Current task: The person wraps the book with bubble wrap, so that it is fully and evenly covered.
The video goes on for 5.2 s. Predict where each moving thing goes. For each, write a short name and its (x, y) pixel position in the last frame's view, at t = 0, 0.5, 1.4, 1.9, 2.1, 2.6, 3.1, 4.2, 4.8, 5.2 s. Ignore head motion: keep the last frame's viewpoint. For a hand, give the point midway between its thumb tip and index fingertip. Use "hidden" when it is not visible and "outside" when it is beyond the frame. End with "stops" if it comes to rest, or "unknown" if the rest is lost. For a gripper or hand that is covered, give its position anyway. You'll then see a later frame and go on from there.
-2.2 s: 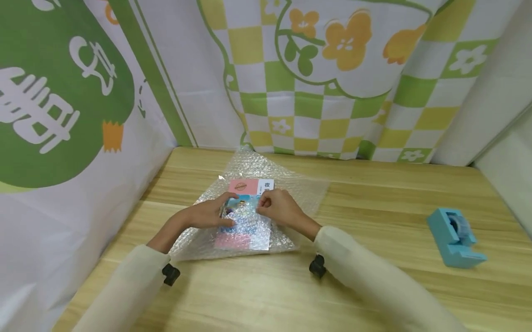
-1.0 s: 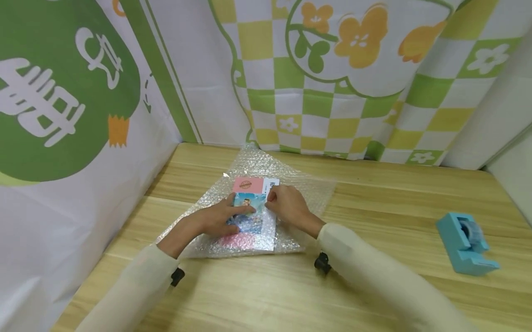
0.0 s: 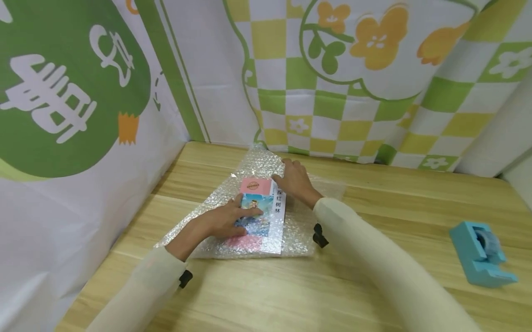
right hand: (282, 167) (280, 162) (280, 158) (275, 162) (275, 163) (276, 165) (275, 169) (275, 190) stops

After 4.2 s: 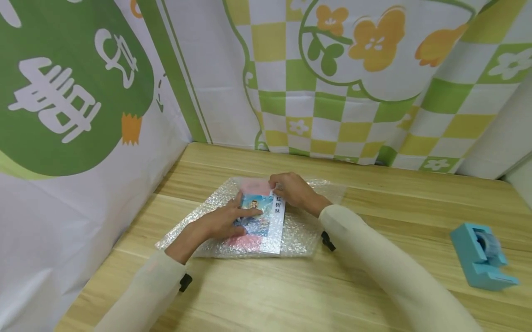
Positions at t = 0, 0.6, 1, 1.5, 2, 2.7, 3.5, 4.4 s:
right hand: (275, 190) (276, 195) (276, 194) (277, 195) (288, 189) (318, 183) (344, 182) (344, 191)

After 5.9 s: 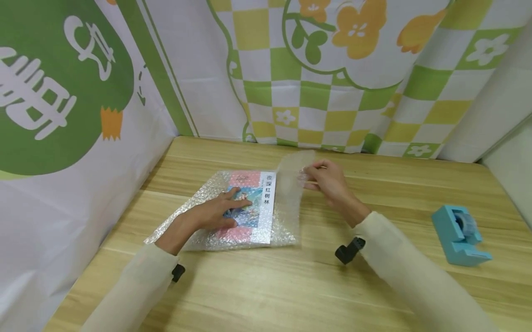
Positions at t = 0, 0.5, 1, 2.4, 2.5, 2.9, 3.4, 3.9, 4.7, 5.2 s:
clear bubble wrap sheet: (244, 208) (241, 209) (236, 209) stops
right hand: (311, 168) (292, 165) (277, 165) (251, 180) (251, 180) (252, 183) (251, 193) (251, 192) unknown

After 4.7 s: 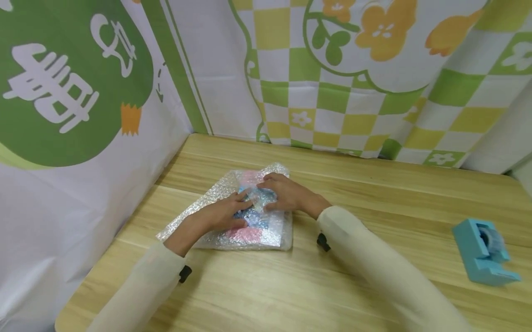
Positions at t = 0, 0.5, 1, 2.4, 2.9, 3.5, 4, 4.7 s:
clear bubble wrap sheet: (245, 209) (245, 210) (244, 211) (243, 211) (246, 210) (255, 210) (260, 210) (261, 209)
left hand: (255, 212) (253, 214) (217, 202) (194, 205) (211, 199) (239, 200) (261, 207) (267, 210)

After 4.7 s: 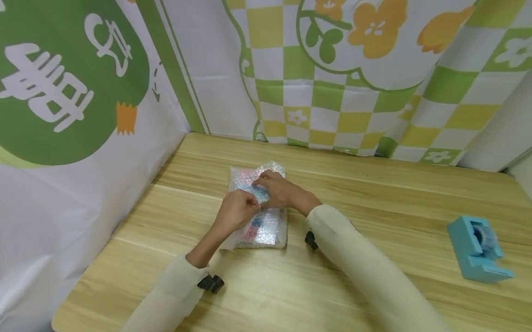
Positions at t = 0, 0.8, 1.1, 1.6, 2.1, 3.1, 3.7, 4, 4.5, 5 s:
left hand: (262, 208) (268, 205) (266, 209) (261, 232) stops
right hand: (259, 196) (259, 192) (261, 192) (262, 193) (262, 194) (264, 197) (302, 190) (354, 187) (420, 201) (474, 217)

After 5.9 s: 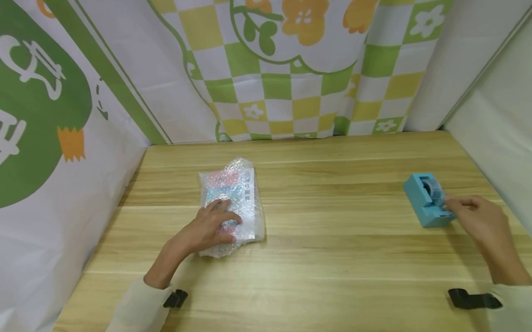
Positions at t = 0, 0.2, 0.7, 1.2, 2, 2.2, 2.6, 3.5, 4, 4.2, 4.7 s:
right hand: (453, 200) (452, 202) (442, 206) (441, 209) (456, 220) (456, 220) (443, 218) (442, 229) (438, 228) (438, 226) (434, 230)

